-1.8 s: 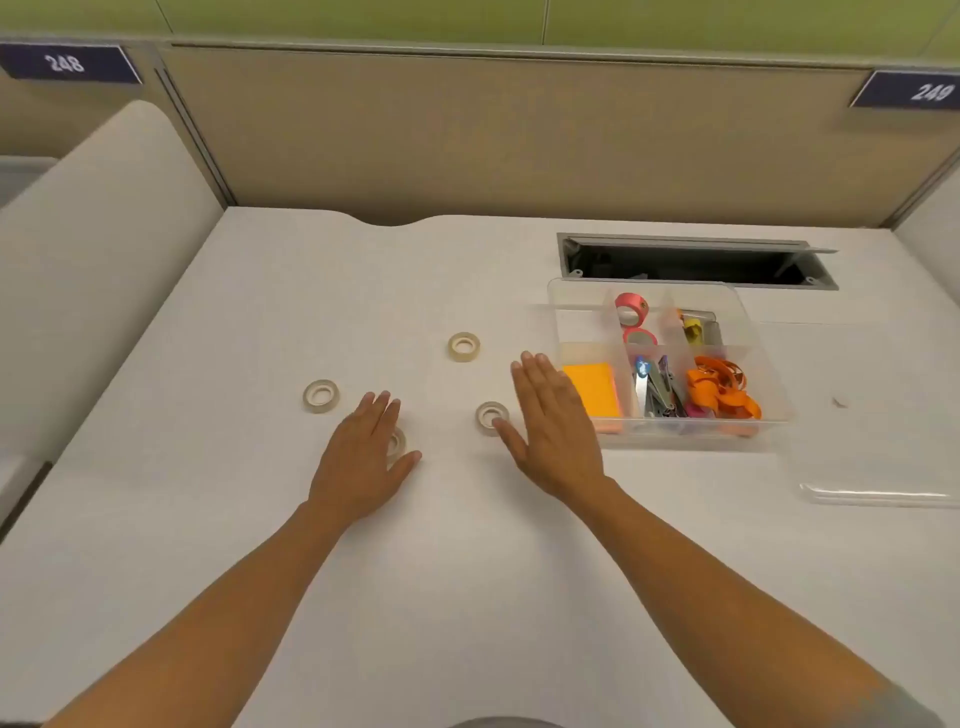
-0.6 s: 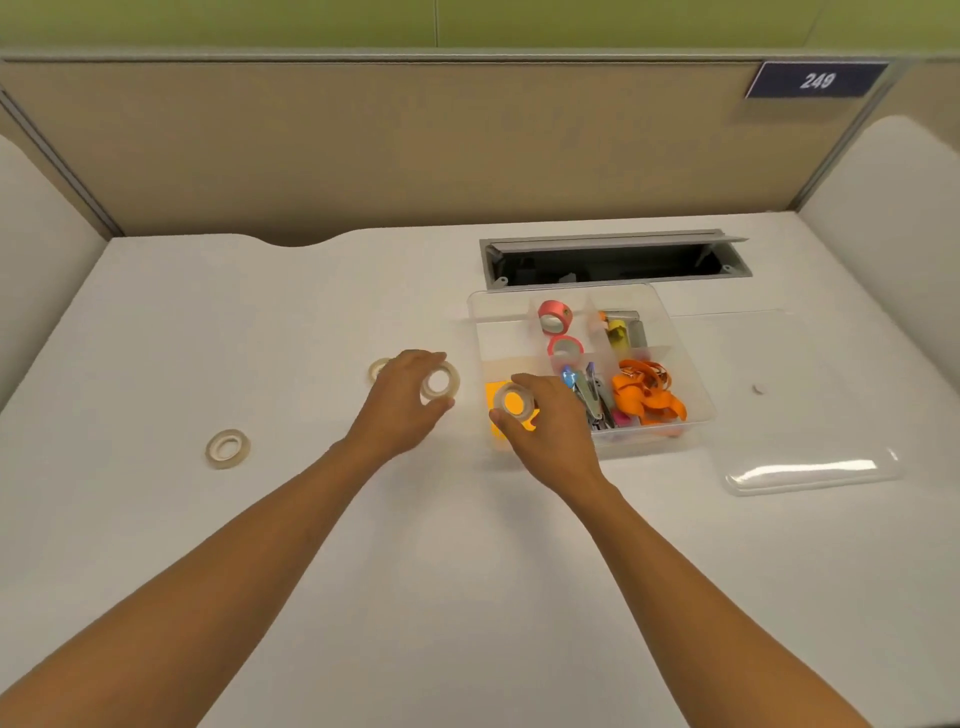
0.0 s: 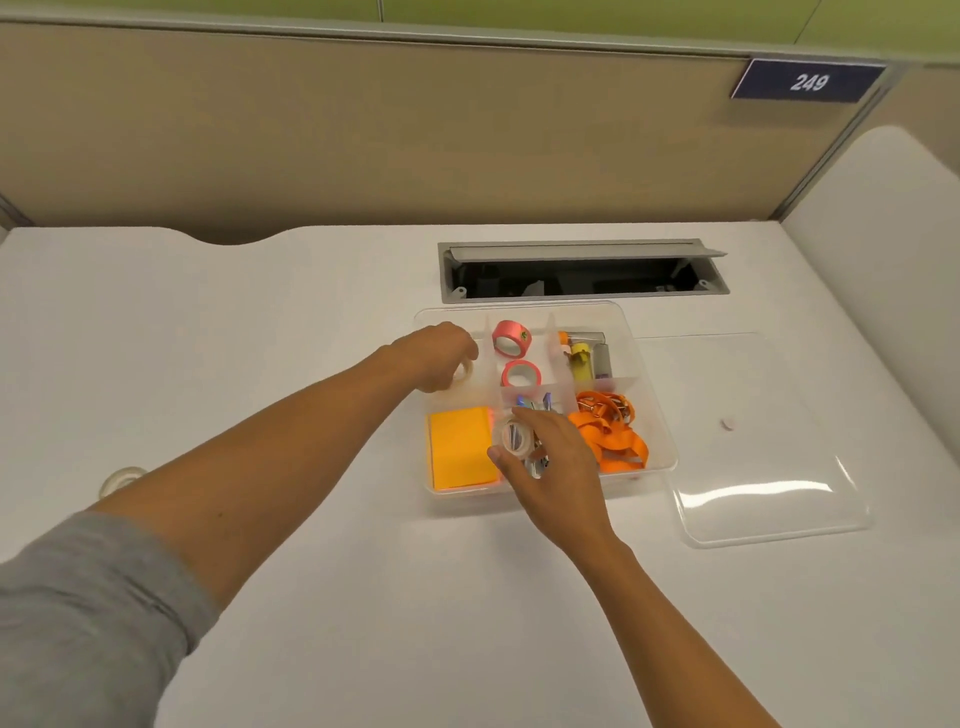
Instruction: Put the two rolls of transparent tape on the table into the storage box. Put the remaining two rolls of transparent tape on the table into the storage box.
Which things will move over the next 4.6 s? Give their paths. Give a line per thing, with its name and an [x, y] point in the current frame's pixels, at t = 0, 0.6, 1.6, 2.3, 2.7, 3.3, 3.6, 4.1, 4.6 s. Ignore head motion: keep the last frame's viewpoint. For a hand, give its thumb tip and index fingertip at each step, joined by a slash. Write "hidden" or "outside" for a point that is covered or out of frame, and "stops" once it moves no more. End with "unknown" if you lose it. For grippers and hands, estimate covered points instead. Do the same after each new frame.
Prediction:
roll of transparent tape: [516, 437] [500, 388] [446, 352] [449, 352] [451, 352] [451, 352] [451, 352] [451, 352] hidden
roll of transparent tape: [123, 483] [123, 483] [123, 483] [123, 483] [151, 483] [193, 483] [279, 428] [441, 348] hidden
roll of transparent tape: [314, 398] [314, 398] [314, 398] [314, 398] [314, 398] [330, 419] [377, 381] [496, 366] [500, 373]
left hand: [452, 381]/[474, 350] [448, 337]/[455, 312] [428, 388]/[413, 357] [360, 392]/[356, 376] [185, 475]/[145, 439] [203, 495]/[198, 462] [296, 438]/[278, 402] [445, 363]/[446, 324] [463, 367]/[463, 344]
right hand: [493, 446]/[510, 411] [478, 395]/[498, 361] [453, 366]/[455, 355] [395, 347]/[397, 334] [316, 427]/[315, 378] [314, 439]/[329, 392] [358, 397]/[381, 359] [477, 373]/[503, 339] [485, 374]/[509, 341]

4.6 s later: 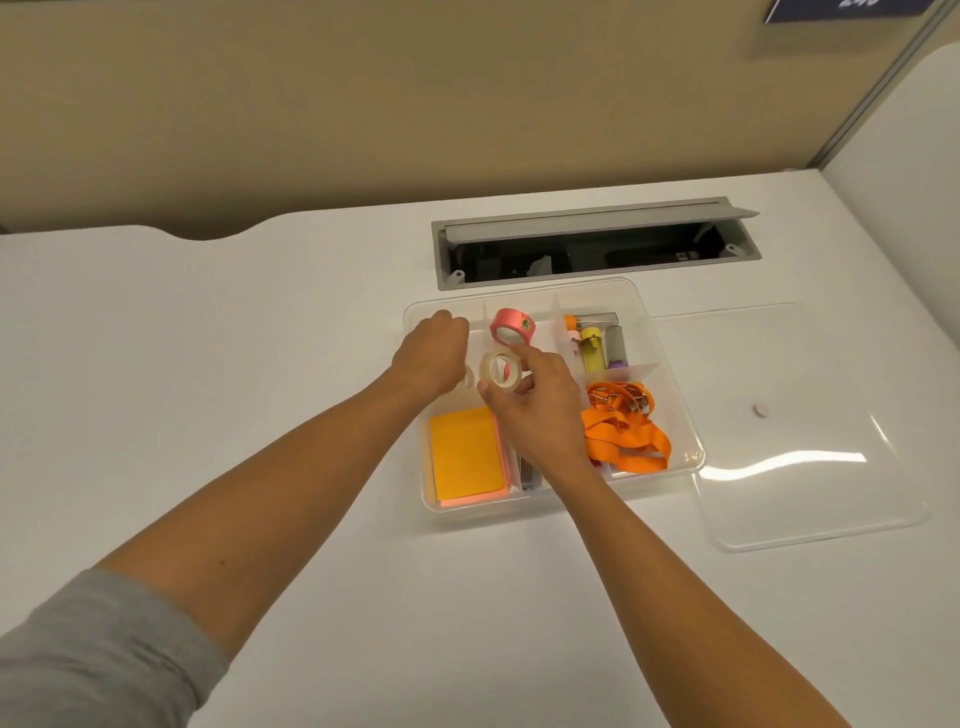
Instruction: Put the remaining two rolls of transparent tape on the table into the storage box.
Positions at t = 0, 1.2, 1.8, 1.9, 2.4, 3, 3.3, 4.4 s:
roll of transparent tape: [501, 371] [501, 370] [502, 368] [500, 369] [499, 363] [454, 368] [452, 373] hidden
left hand: [462, 363]/[461, 337] [479, 352]/[465, 317] [484, 346]/[472, 321] [486, 346]/[474, 320] [440, 328]/[428, 301] [420, 379]/[409, 363] stops
right hand: [484, 375]/[509, 335] [482, 373]/[508, 339] [483, 375]/[507, 340] [484, 373]/[509, 338] [479, 371]/[508, 330] [445, 381]/[463, 349] [444, 382]/[459, 342] [441, 347]/[457, 331]

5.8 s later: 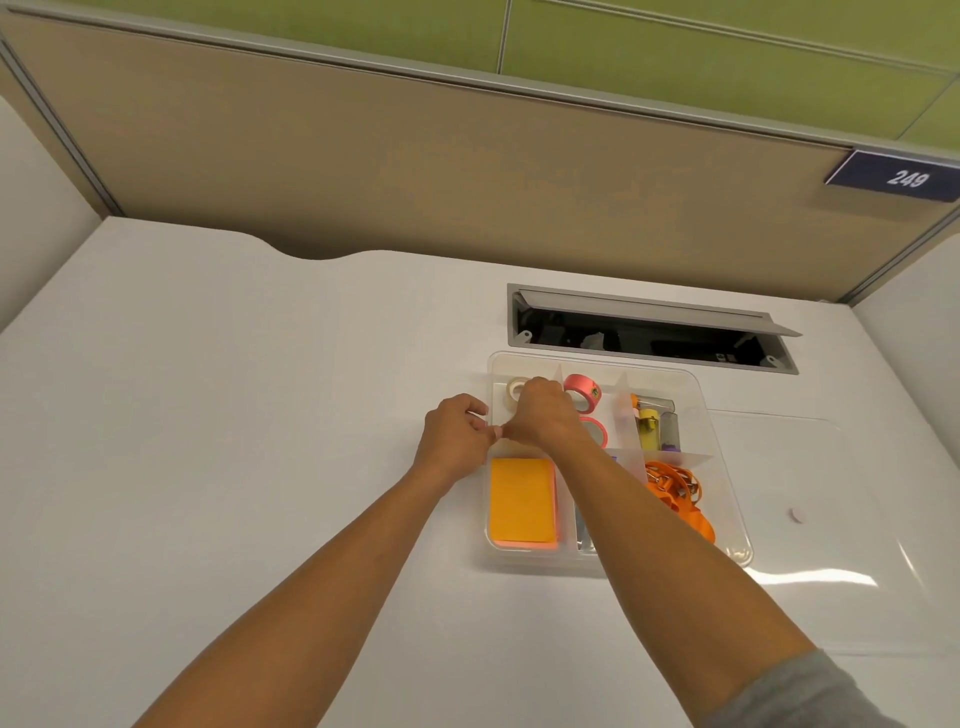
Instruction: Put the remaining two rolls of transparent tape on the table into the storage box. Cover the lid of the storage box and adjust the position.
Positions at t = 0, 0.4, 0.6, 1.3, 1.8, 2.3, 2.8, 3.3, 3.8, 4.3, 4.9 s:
clear plastic lid: [810, 521] [810, 521] [810, 521] [810, 521] [810, 521] [800, 524] [799, 521] [863, 421] [614, 437] [588, 445] [588, 444]
left hand: [503, 427]/[485, 409] [503, 427]/[486, 410] [503, 426]/[485, 410] [500, 424]/[484, 412] [500, 448]/[481, 439] [502, 482]/[487, 471] [502, 482]/[487, 474] [493, 450]/[480, 447] [482, 404]/[490, 414] [500, 495]/[480, 466] [487, 499]/[482, 465]
right hand: [498, 429]/[521, 400] [496, 424]/[522, 398] [501, 424]/[521, 399] [528, 388]/[554, 376] [786, 514]/[797, 505] [832, 641]/[889, 656] [871, 650]/[864, 638] [945, 539]/outside [776, 489]/[772, 457] [747, 483]/[746, 467] [718, 464]/[720, 446]

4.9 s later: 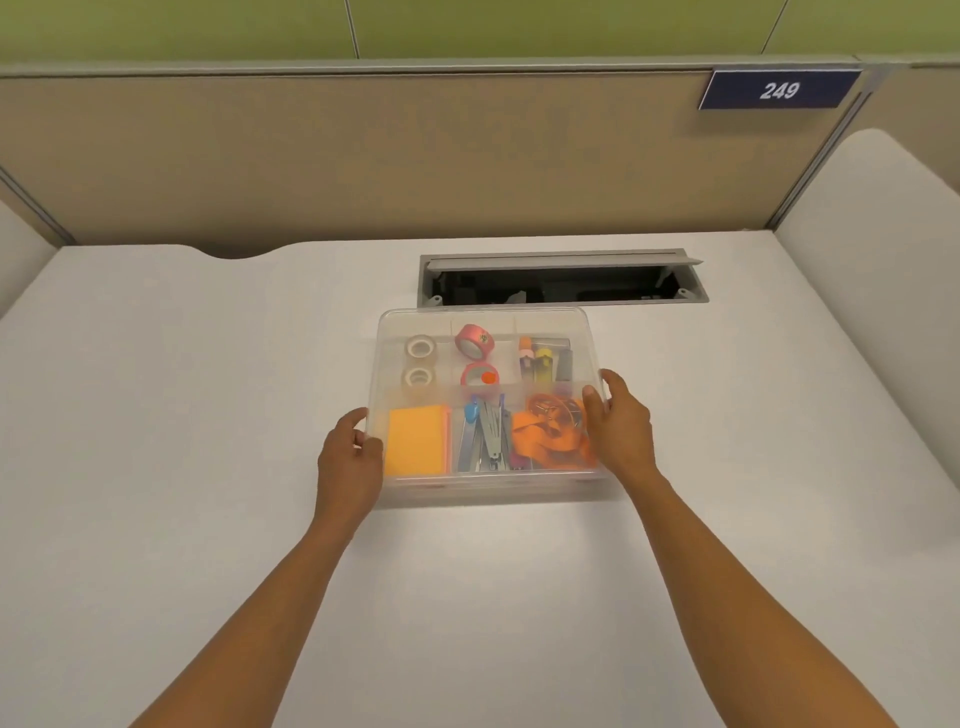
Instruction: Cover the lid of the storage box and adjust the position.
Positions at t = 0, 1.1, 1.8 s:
left hand: [368, 439]/[367, 411] [431, 342]/[395, 317] [415, 336]/[391, 319]
right hand: [590, 385]/[602, 372] [541, 340]/[564, 310] [547, 333]/[570, 310]

